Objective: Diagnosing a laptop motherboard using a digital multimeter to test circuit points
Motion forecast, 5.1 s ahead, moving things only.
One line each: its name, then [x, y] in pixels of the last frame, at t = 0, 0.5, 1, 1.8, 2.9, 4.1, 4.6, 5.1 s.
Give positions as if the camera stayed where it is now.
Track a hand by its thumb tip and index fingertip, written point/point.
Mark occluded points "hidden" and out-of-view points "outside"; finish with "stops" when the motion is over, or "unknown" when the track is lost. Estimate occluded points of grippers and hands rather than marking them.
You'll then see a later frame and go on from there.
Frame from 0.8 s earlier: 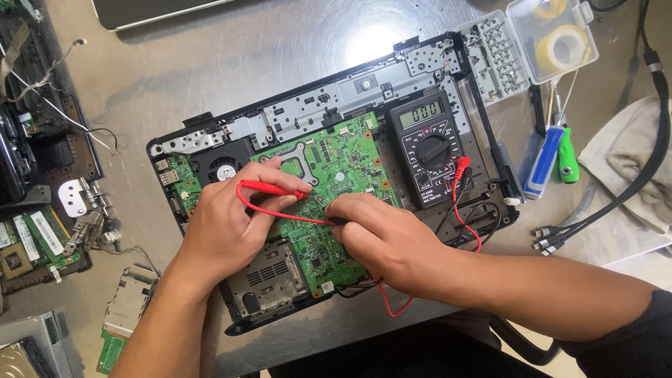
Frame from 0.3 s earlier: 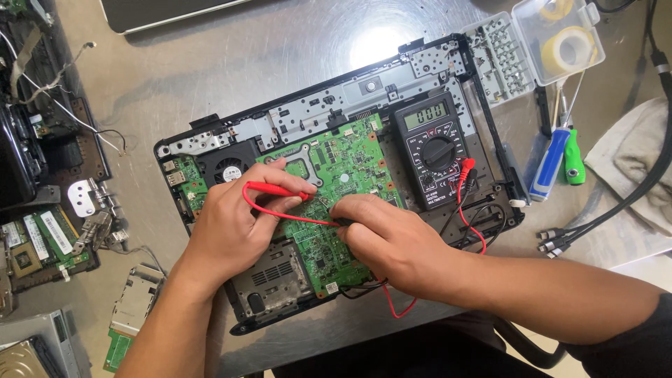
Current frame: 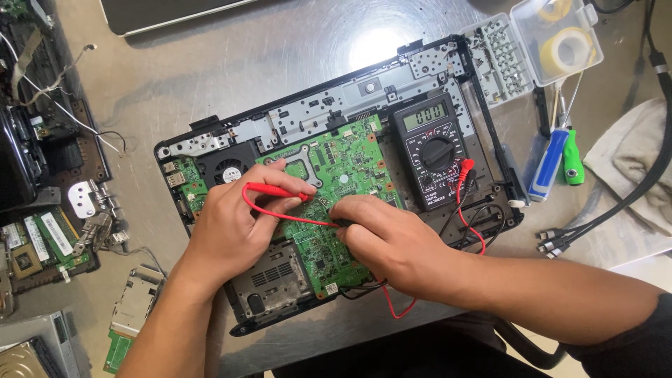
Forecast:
red test probe: [279, 191] [280, 192] [280, 191] [281, 202] [324, 194] stops
black test probe: [344, 223] [345, 223] [345, 222] [379, 232] [389, 190] stops
left hand: [292, 199]/[303, 189] [293, 200]/[304, 191] [293, 200]/[304, 190] [304, 206]/[305, 201] [329, 184]/[323, 190] [334, 181]/[323, 192] [329, 184]/[324, 192] [333, 181]/[324, 192]
right hand: [344, 239]/[357, 237] [344, 238]/[357, 236] [344, 239]/[357, 235] [362, 230]/[370, 233] [394, 206]/[399, 208] [392, 200]/[399, 206] stops

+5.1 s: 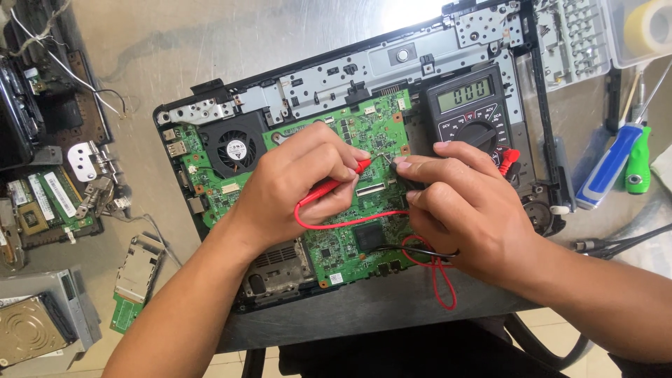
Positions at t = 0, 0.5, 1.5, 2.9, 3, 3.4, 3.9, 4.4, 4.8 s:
black digital multimeter: [471, 126] [471, 126] [471, 126] [471, 126] [471, 126] [471, 126] [471, 126] [459, 132] [639, 184]
red test probe: [334, 183] [333, 182] [334, 183] [335, 184] [335, 184] [335, 184] [336, 188] [320, 209] [366, 311]
black test probe: [412, 183] [412, 182] [412, 182] [413, 183] [413, 183] [413, 183] [432, 185] [473, 159] outside
left hand: [347, 167]/[334, 183] [345, 169]/[334, 181] [346, 168]/[335, 181] [347, 168]/[333, 182] [347, 168]/[334, 183] [348, 167]/[335, 182] [360, 177]/[349, 185] [356, 211]/[359, 202] [389, 334]/[425, 266]
right hand: [414, 195]/[421, 202] [415, 193]/[424, 203] [415, 193]/[423, 202] [417, 193]/[425, 202] [417, 193]/[425, 202] [417, 194]/[424, 202] [442, 203]/[420, 190] [434, 165]/[462, 132] [664, 240]/outside

